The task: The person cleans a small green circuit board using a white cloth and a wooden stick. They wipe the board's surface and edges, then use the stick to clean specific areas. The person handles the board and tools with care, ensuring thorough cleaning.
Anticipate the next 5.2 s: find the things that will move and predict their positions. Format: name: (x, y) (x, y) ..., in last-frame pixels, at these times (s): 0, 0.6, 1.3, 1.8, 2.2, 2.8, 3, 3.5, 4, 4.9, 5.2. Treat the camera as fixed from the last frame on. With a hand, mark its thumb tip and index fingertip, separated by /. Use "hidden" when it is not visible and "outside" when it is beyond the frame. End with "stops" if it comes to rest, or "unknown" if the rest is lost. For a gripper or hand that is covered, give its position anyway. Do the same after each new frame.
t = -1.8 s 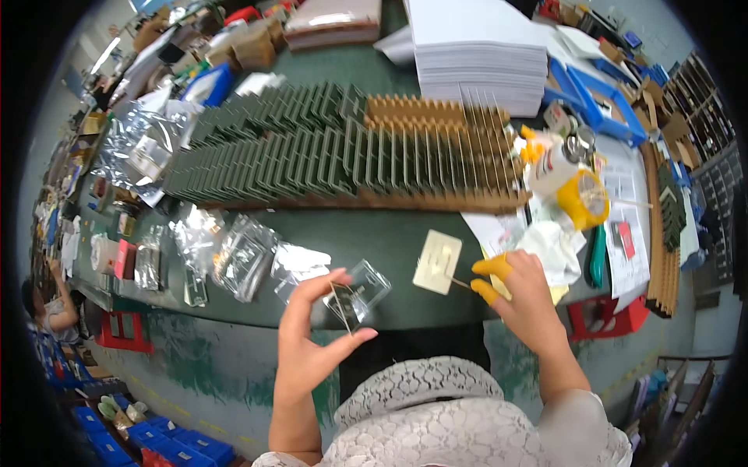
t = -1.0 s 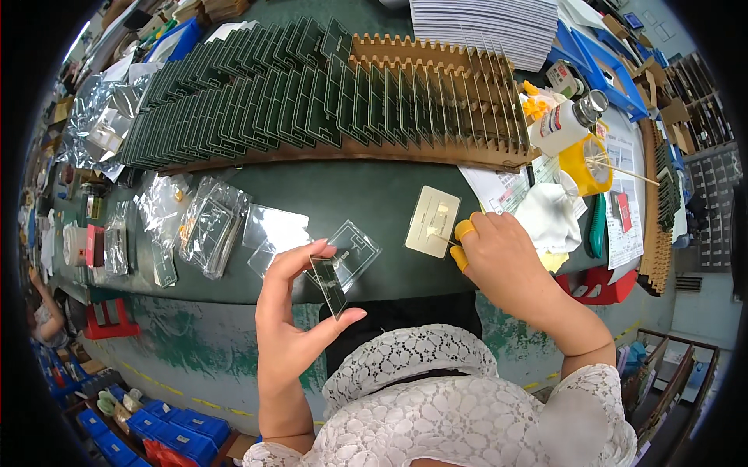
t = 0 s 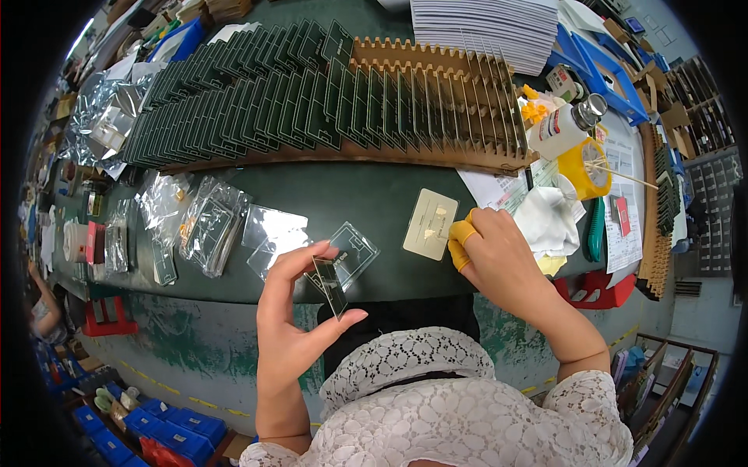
green card-like board with cream back: (330, 286) (334, 285) (338, 285) (346, 281) (371, 286) (389, 297) (394, 295) (395, 295) (396, 295) (359, 282) (354, 284)
short wooden pick: (443, 238) hidden hidden (445, 238) (444, 243) (425, 286) (426, 284) (426, 279) (428, 282) (411, 276) (417, 273)
left hand: (364, 315)/(323, 247) (364, 309)/(326, 247) (371, 312)/(327, 243) (379, 310)/(336, 240) (392, 307)/(369, 248) (396, 312)/(397, 261) (398, 310)/(399, 260) unknown
right hand: (462, 254)/(463, 238) (461, 258)/(464, 247) (461, 253)/(468, 240) (469, 253)/(470, 240) (465, 256)/(467, 242) (448, 296)/(453, 275) (451, 293)/(457, 274) (451, 287)/(459, 268) (453, 288)/(462, 272) (434, 289)/(451, 269) (436, 286)/(458, 270)

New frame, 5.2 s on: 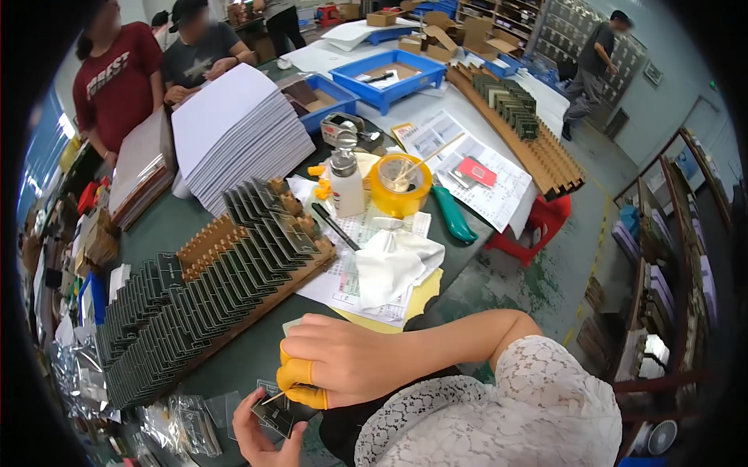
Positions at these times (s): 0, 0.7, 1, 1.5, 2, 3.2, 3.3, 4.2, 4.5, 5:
green card-like board with cream back: (273, 416) (285, 415) (292, 414) (298, 410) (300, 410) hidden hidden (284, 413) (285, 410) (281, 396)
short wooden pick: (273, 398) (296, 392) (302, 396) (302, 393) (301, 389) (301, 387) (302, 388) hidden hidden hidden
long wooden stick: (430, 156) (430, 156) (430, 156) (430, 156) (430, 156) (430, 156) (430, 156) (430, 156) (417, 161) (410, 156)
left hand: (303, 422)/(258, 394) (314, 421)/(267, 394) (316, 420)/(274, 392) stops
right hand: (301, 394)/(295, 381) (318, 383)/(303, 375) (318, 390)/(303, 380) (319, 383)/(302, 376) (321, 381)/(301, 374) (320, 381)/(302, 373) (321, 382)/(303, 373) (467, 160)/(469, 149) (440, 144)/(436, 135) (419, 148)/(414, 138)

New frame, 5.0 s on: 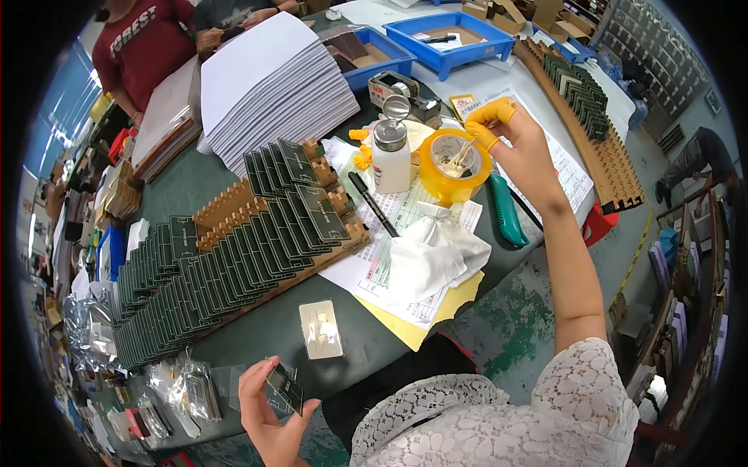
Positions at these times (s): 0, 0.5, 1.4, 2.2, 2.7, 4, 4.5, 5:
green card-like board with cream back: (285, 389) (284, 390) (283, 392) (282, 409) (282, 409) (283, 413) (273, 408) (286, 387)
long wooden stick: (470, 144) (473, 142) (501, 141) (307, 330) (309, 337) (305, 342) (397, 246) (480, 147)
right hand: (480, 133)/(475, 120) (478, 133)/(475, 120) (556, 128)/(548, 116) (370, 294)/(366, 279) (366, 306)/(361, 290) (365, 312)/(361, 294) (492, 196)/(483, 179) (509, 138)/(509, 127)

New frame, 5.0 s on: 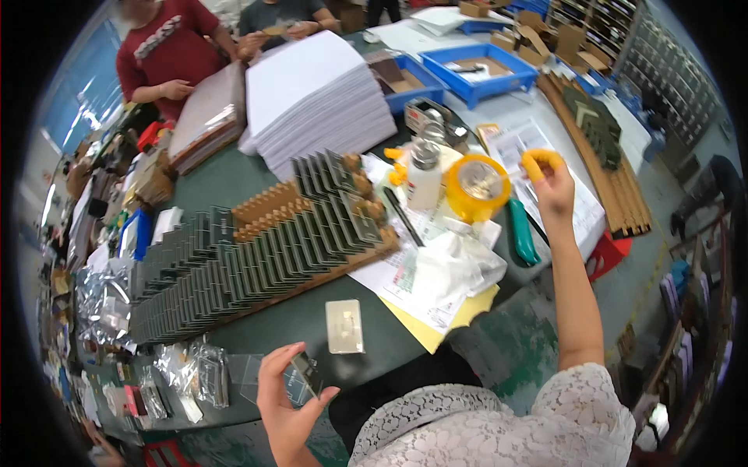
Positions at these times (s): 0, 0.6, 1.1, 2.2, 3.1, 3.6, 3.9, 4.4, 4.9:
green card-like board with cream back: (307, 374) (310, 373) (279, 380) (277, 382) (314, 386) stops
short wooden pick: hidden hidden hidden (363, 332) (322, 368) (321, 368) (320, 366) (322, 371) (322, 371)
left hand: (341, 392)/(299, 351) (337, 390)/(296, 350) (305, 392)/(263, 360) (303, 390)/(261, 358) (336, 398)/(301, 362) stops
right hand: (530, 167)/(531, 157) (579, 166)/(582, 154) (432, 310)/(427, 299) (390, 336)/(372, 324) (344, 368)/(324, 358) (345, 367)/(322, 358) (344, 365)/(321, 355) (346, 372)/(324, 360) (347, 371)/(326, 360)

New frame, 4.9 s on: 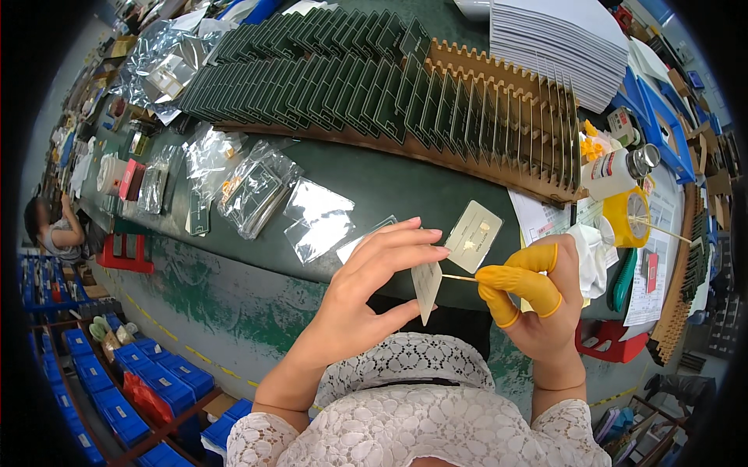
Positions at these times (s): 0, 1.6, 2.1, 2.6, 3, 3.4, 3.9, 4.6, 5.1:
green card-like board with cream back: (427, 286) (427, 288) (426, 287) (425, 286) (425, 285) (431, 281) (432, 268) (423, 265) (430, 251)
short wooden pick: (459, 278) (460, 283) (460, 282) (459, 283) (491, 268) (483, 286) (473, 311) (495, 299) (460, 296)
right hand: (480, 293)/(490, 272) (480, 298)/(490, 276) (480, 296)/(489, 274) (480, 298)/(489, 277) (494, 282)/(508, 262) (510, 265)/(511, 252) (471, 315)/(479, 297) (488, 299)/(504, 283) (462, 314)/(474, 288)

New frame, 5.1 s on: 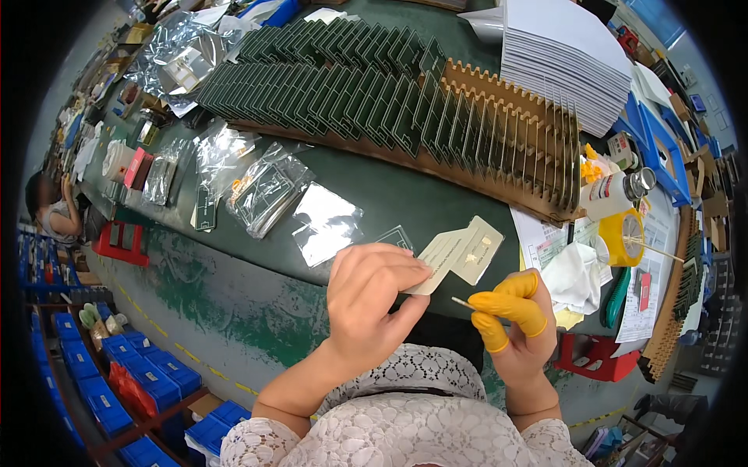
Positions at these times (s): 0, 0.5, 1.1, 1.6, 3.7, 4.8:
green card-like board with cream back: (437, 259) (430, 258) (425, 254) (426, 252) stops
short wooden pick: (464, 304) (458, 299) (450, 295) (445, 290) stops
left hand: (419, 288)/(422, 275) (415, 281)/(415, 272) (412, 279)/(411, 269) (410, 272)/(411, 268) stops
right hand: (464, 321)/(478, 295) (465, 314)/(478, 296) (459, 311)/(470, 294) (457, 309)/(463, 291) stops

